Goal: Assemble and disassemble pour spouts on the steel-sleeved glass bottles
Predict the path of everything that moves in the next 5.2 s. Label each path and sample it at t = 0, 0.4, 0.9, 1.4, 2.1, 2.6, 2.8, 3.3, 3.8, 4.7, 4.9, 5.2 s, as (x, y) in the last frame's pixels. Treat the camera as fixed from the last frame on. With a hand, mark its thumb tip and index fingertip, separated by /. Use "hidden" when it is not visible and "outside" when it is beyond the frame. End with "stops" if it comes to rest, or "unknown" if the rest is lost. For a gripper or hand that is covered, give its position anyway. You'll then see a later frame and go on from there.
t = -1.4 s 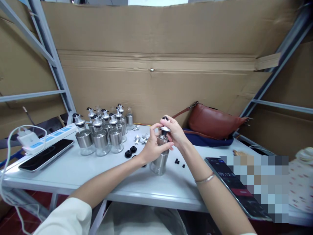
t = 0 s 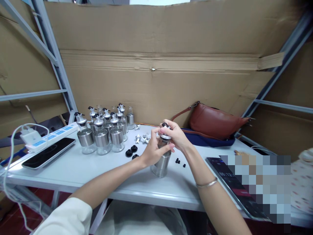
steel-sleeved glass bottle: (161, 161) (162, 161) (161, 162) (163, 162) (141, 81) (110, 93) (109, 99) (112, 110) hidden hidden hidden hidden
assembled pour spout with black lever: (166, 133) (166, 134) (165, 136) (167, 136) (131, 38) (106, 71) (108, 79) (112, 97) (111, 107) stops
left hand: (175, 145)/(164, 134) (175, 145)/(161, 137) (175, 145)/(160, 139) (174, 146)/(161, 139) (140, 64)/(135, 30) (110, 82)/(107, 66) (111, 88)/(109, 75) (112, 106)/(113, 97) (111, 110)/(112, 106) (150, 142)/(150, 144) (148, 152)/(148, 150) (147, 161)/(148, 158)
right hand: (159, 129)/(168, 131) (159, 130)/(169, 132) (158, 133)/(172, 135) (159, 133)/(176, 137) (179, 121)/(172, 128) (175, 123)/(170, 130) (173, 124)/(170, 131) (172, 125)/(171, 133) (173, 124)/(171, 133) (172, 153)/(176, 153) (174, 155)/(176, 155) (169, 143)/(171, 145)

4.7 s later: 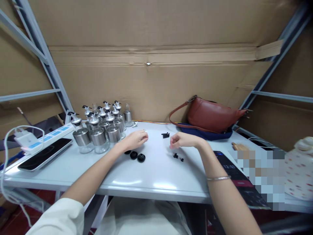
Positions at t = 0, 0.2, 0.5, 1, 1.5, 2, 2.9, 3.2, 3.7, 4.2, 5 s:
black round stopper: (141, 158) (141, 158) (144, 157) (157, 141) (157, 142) (148, 152) hidden hidden hidden hidden hidden
silver spout body: hidden hidden hidden hidden (144, 138) (143, 139) (150, 132) (154, 136) (158, 139) (159, 139) (162, 145)
left hand: (147, 139)/(148, 141) (145, 149)/(145, 147) (145, 158)/(146, 155) (157, 146)/(155, 142) (137, 132)/(141, 130) (140, 139)/(143, 136) (152, 134)/(147, 132) (157, 140)/(154, 137) (164, 148)/(156, 141) (162, 147)/(164, 138) (163, 156)/(165, 149)
right hand: (170, 148)/(173, 149) (172, 150)/(173, 151) (166, 139)/(169, 140) (159, 139)/(157, 142) (158, 146)/(155, 141) (148, 149)/(150, 153) (151, 146)/(149, 147) (154, 130)/(156, 134) (155, 129)/(160, 135) (160, 132)/(160, 133) (178, 154)/(174, 153)

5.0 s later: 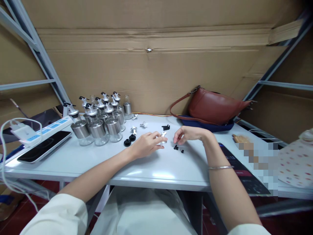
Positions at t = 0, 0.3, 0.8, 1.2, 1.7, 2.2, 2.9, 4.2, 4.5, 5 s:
small black spout cap: (175, 148) (175, 148) (174, 146) (170, 132) (168, 132) (168, 132) (167, 130) (167, 131) (168, 131) hidden
right hand: (179, 146)/(175, 144) (179, 148)/(175, 146) (177, 147)/(174, 146) (171, 136)/(170, 133) (168, 135)/(168, 132) (170, 133)/(168, 131) (168, 130)/(166, 130) (168, 132)/(162, 133) (168, 132)/(162, 133) (161, 128)/(163, 133)

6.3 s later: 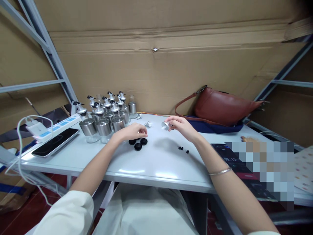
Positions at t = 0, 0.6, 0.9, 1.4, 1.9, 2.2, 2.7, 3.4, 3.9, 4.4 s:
black round stopper: (144, 142) (147, 138) (152, 125) (156, 125) (156, 124) (156, 125) (156, 126) (158, 125) (158, 128) (158, 130)
silver spout body: (165, 125) (165, 124) (165, 124) (163, 125) (161, 124) (160, 125) (161, 127) (160, 129) hidden hidden
left hand: (147, 136)/(147, 138) (145, 135)/(146, 137) (150, 123)/(147, 124) (154, 124)/(152, 125) (157, 129)/(153, 123) (155, 126)/(155, 122) (159, 130)/(155, 126) (157, 126)/(154, 123) (159, 130)/(153, 127) (160, 133)/(152, 129)
right hand: (168, 122)/(166, 123) (167, 120)/(167, 123) (166, 125)/(167, 124) (164, 128)/(166, 125) (162, 128)/(165, 124) (161, 128)/(164, 125) (161, 128)/(162, 127) (159, 126)/(156, 126) (158, 130)/(156, 126) (157, 133)/(156, 130)

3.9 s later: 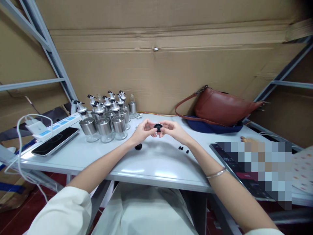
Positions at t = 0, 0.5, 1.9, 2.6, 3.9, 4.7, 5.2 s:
black round stopper: (158, 127) (158, 130) (158, 130) (153, 130) (161, 136) (162, 135) (161, 134)
silver spout body: hidden hidden (158, 124) (155, 124) (164, 131) stops
black flip lever: hidden hidden (172, 127) (172, 126) (166, 126) (166, 125) (164, 123)
left hand: (160, 130)/(153, 127) (160, 132)/(153, 129) (158, 133)/(159, 127) (154, 134)/(159, 128) (162, 141)/(167, 134) (162, 139)/(167, 132) (163, 138)/(165, 131)
right hand: (158, 129)/(156, 126) (158, 132)/(156, 130) (175, 123)/(171, 124) (175, 131)/(171, 129) (165, 125)/(165, 125) (164, 123)/(166, 124) (167, 121)/(168, 125)

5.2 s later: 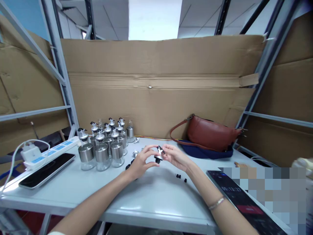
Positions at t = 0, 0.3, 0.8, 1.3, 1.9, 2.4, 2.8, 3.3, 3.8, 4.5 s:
left hand: (160, 165)/(161, 157) (161, 167)/(161, 157) (161, 168)/(161, 158) (162, 170)/(160, 156) (161, 168)/(159, 154) (159, 165)/(156, 151) (160, 163)/(155, 144) (158, 162)/(154, 146) (158, 162)/(158, 156) (156, 163)/(158, 157)
right hand: (162, 147)/(163, 151) (164, 149)/(158, 150) (164, 151)/(157, 151) (160, 150)/(157, 148) (159, 149)/(156, 153) (157, 148)/(154, 155) (160, 147)/(155, 153) (158, 146)/(155, 155) (154, 151)/(151, 156) (154, 149)/(152, 158)

